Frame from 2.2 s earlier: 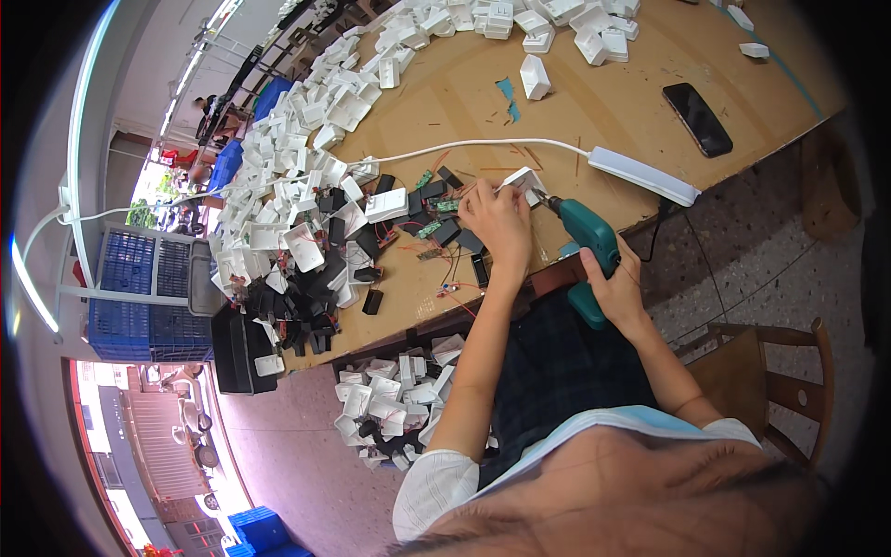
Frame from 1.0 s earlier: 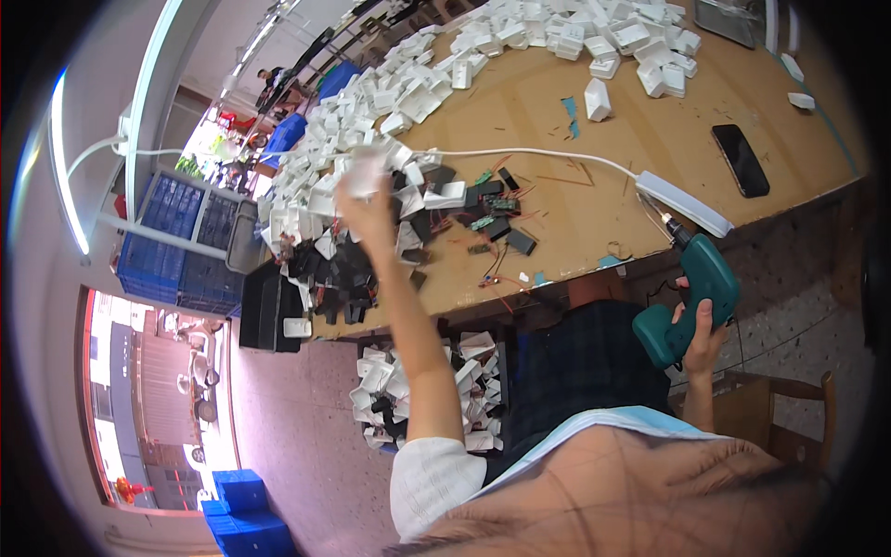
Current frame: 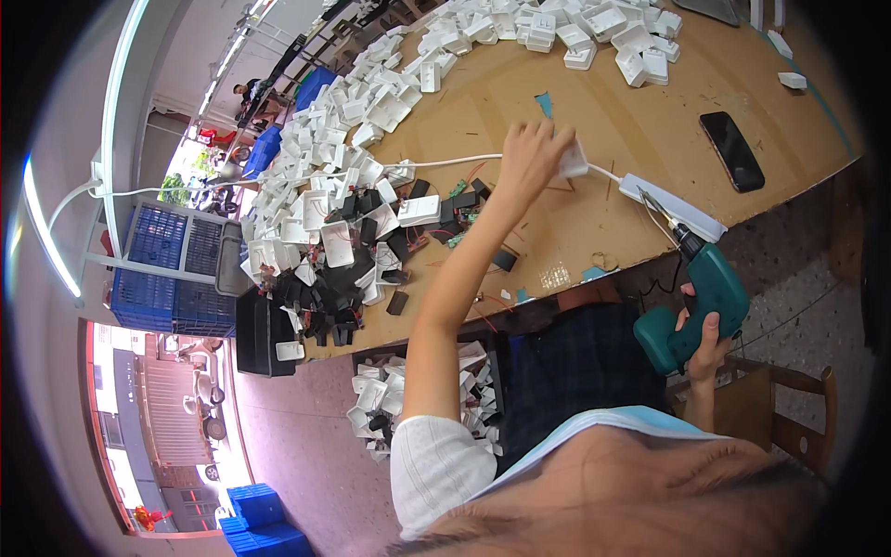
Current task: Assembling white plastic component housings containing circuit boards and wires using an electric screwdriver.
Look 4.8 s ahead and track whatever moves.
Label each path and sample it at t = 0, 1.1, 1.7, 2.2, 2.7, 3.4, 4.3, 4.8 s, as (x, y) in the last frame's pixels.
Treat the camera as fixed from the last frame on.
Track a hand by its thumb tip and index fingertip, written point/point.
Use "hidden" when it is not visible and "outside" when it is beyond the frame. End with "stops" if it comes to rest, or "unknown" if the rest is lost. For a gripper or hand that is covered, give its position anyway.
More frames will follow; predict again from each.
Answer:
teal pistol-grip power tool: (714, 285) (690, 296) (655, 284) (630, 287) (640, 295) (655, 300) (634, 273) (633, 272)
white plastic housing: (569, 155) (546, 237) (546, 237) (546, 237) (546, 237) (550, 229) stops
black battery holder with wired circuit board: hidden hidden (496, 265) (506, 262) (511, 264) (503, 247) stops
left hand: (557, 145)/(564, 135) (434, 161)/(433, 164) (522, 240)/(519, 240) (571, 281)/(570, 277) (582, 287)/(578, 282) (554, 245)/(547, 243) (554, 230)/(547, 227) (553, 229)/(547, 228)
right hand: (712, 312)/(698, 281) (686, 315)/(673, 289) (612, 291)/(621, 273) (591, 290)/(611, 275) (607, 284)/(626, 280) (638, 312)/(642, 297) (621, 283)/(624, 273) (619, 283)/(623, 273)

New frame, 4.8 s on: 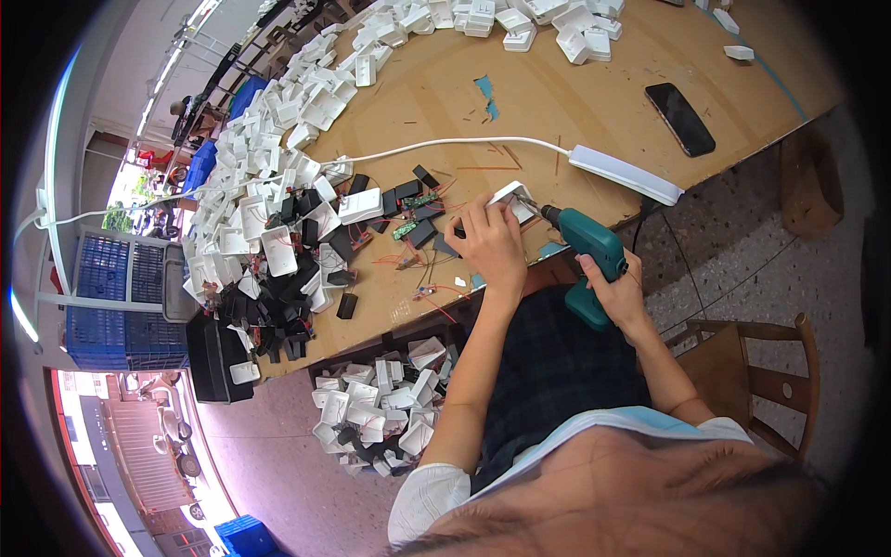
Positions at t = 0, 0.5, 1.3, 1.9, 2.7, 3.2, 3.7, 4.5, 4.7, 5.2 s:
teal pistol-grip power tool: (593, 244) (591, 246) (592, 250) (628, 259) (627, 259) (622, 255) (624, 254) (595, 241) stops
left hand: (505, 209)/(499, 208) (505, 209)/(498, 209) (505, 208)/(500, 207) (507, 202)/(502, 201) (522, 219)/(513, 218) (519, 216)/(515, 214) (514, 213)/(511, 210) stops
right hand: (580, 256)/(583, 247) (577, 260)/(582, 248) (576, 262)/(580, 256) (615, 273)/(608, 260) (614, 272)/(607, 261) (611, 269)/(604, 258) (612, 266)/(605, 256) (582, 251)/(585, 240) stops

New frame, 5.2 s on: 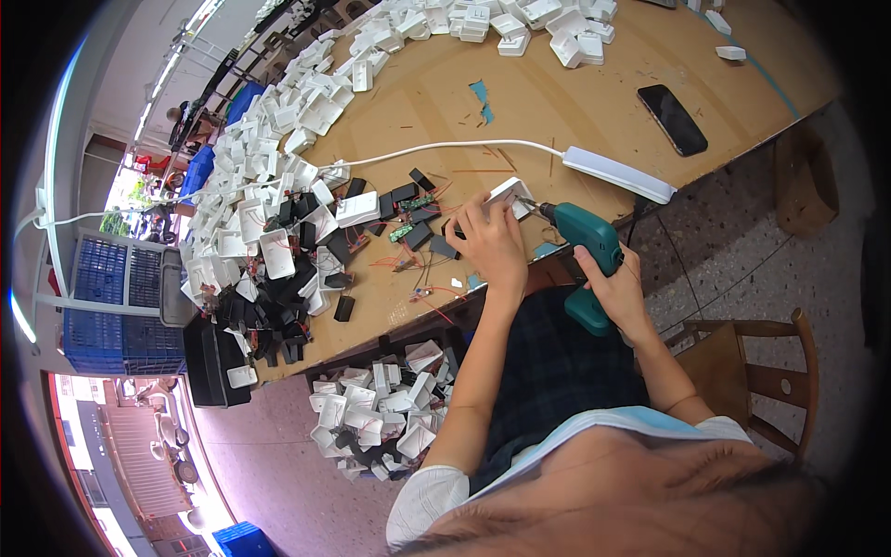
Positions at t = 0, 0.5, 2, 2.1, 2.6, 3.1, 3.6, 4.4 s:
teal pistol-grip power tool: (589, 238) (589, 240) (647, 270) (653, 275) (668, 264) (682, 250) (715, 251) (714, 278)
white plastic housing: (505, 202) (506, 202) (505, 200) (506, 201) (401, 171) hidden hidden hidden
white plastic housing: (567, 50) (567, 50) (567, 50) (567, 50) (567, 50) (567, 50) (545, 46) (500, 195)
black battery holder with wired circuit board: (458, 230) (458, 230) (458, 230) (456, 234) (448, 256) hidden hidden hidden
left hand: (509, 212)/(503, 208) (508, 212)/(501, 207) (507, 209)/(501, 207) (512, 210)/(498, 202) (416, 180)/(377, 171) (247, 144)/(210, 159) (570, 50)/(552, 53) (478, 231)/(474, 223)
right hand: (577, 249)/(580, 240) (575, 251)/(578, 249) (637, 282)/(627, 269) (642, 287)/(632, 272) (663, 279)/(651, 257) (683, 264)/(666, 242) (718, 264)/(699, 243) (710, 290)/(685, 268)

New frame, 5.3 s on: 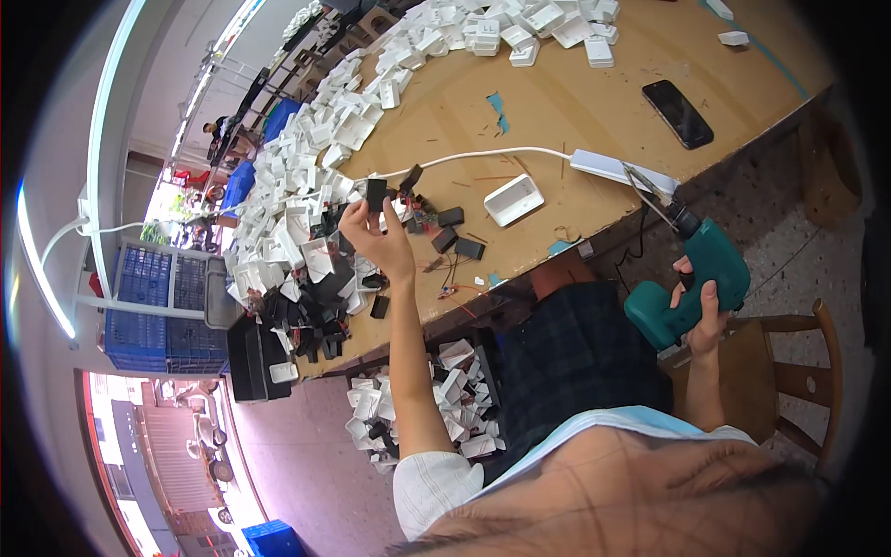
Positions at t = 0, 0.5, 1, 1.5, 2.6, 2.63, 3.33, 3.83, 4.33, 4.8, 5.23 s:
teal pistol-grip power tool: (716, 265) (708, 266) (706, 269) (699, 268) (644, 255) (641, 253) (592, 235) stops
black plastic battery holder: (376, 195) (369, 194) (394, 234) hidden (404, 286) stops
left hand: (387, 199)/(365, 198) (378, 192)/(366, 189) (384, 231)/(385, 225) (419, 265)/(415, 247) (516, 228)/(514, 220) (517, 227)/(514, 218) (515, 204)/(511, 198) stops
right hand: (711, 280)/(689, 260) (703, 284)/(678, 263) (702, 288)/(675, 267) (695, 285)/(668, 266) (636, 266)/(620, 256) (633, 265)/(618, 255) (582, 246)/(586, 238) (580, 244)/(585, 240) (581, 247)/(584, 239) (580, 240)/(584, 242) (581, 240)/(584, 246)

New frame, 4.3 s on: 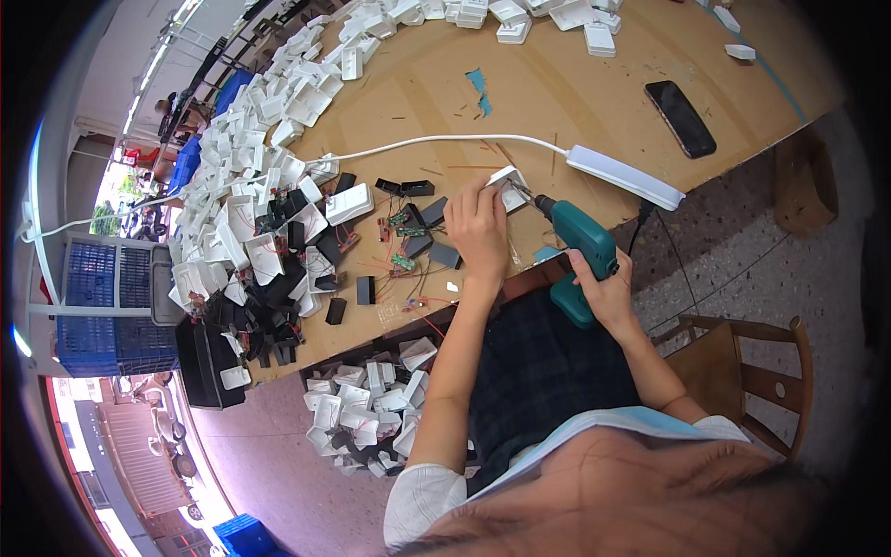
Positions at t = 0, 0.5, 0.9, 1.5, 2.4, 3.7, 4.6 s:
teal pistol-grip power tool: (585, 238) (587, 236) (588, 237) (604, 247) (641, 263) (636, 268) (631, 267)
white plastic housing: (505, 191) (506, 193) (505, 191) (506, 192) (499, 195) (481, 188) (495, 184)
left hand: (498, 196)/(494, 188) (497, 196)/(494, 189) (497, 196)/(493, 188) (498, 195)/(494, 186) (462, 204)/(458, 196) (487, 240)/(477, 221) (500, 197)/(492, 195)
right hand: (571, 254)/(574, 244) (572, 247)/(574, 247) (574, 247)/(573, 252) (592, 259)/(587, 244) (624, 277)/(616, 259) (623, 280)/(613, 265) (617, 281)/(609, 262)

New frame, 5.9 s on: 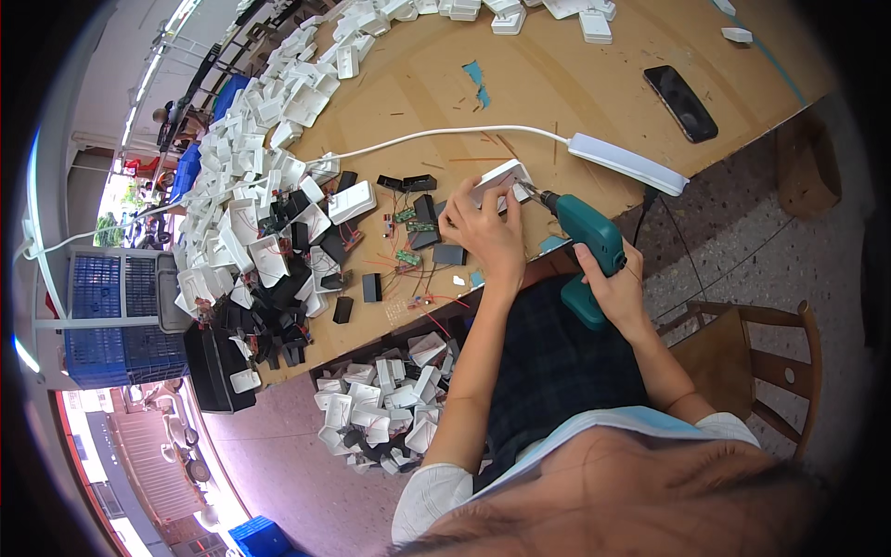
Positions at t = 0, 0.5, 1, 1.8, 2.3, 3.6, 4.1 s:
teal pistol-grip power tool: (590, 234) (589, 231) (592, 230) (584, 237) (609, 243) (661, 247) (678, 235)
white plastic housing: (503, 185) (504, 185) (505, 185) (504, 185) (505, 185) (248, 149) hidden
black battery holder with wired circuit board: (425, 210) (425, 210) (425, 210) (425, 210) (425, 210) (387, 181) hidden
left hand: (512, 194)/(503, 193) (511, 195)/(503, 192) (511, 193)/(505, 192) (511, 193)/(504, 193) (512, 193)/(504, 192) (268, 145)/(251, 148) (297, 113)/(264, 105)
right hand: (578, 245)/(582, 235) (576, 242)/(582, 237) (576, 242)/(579, 242) (570, 250)/(576, 243) (596, 255)/(589, 243) (651, 263)/(644, 238) (675, 251)/(662, 224)

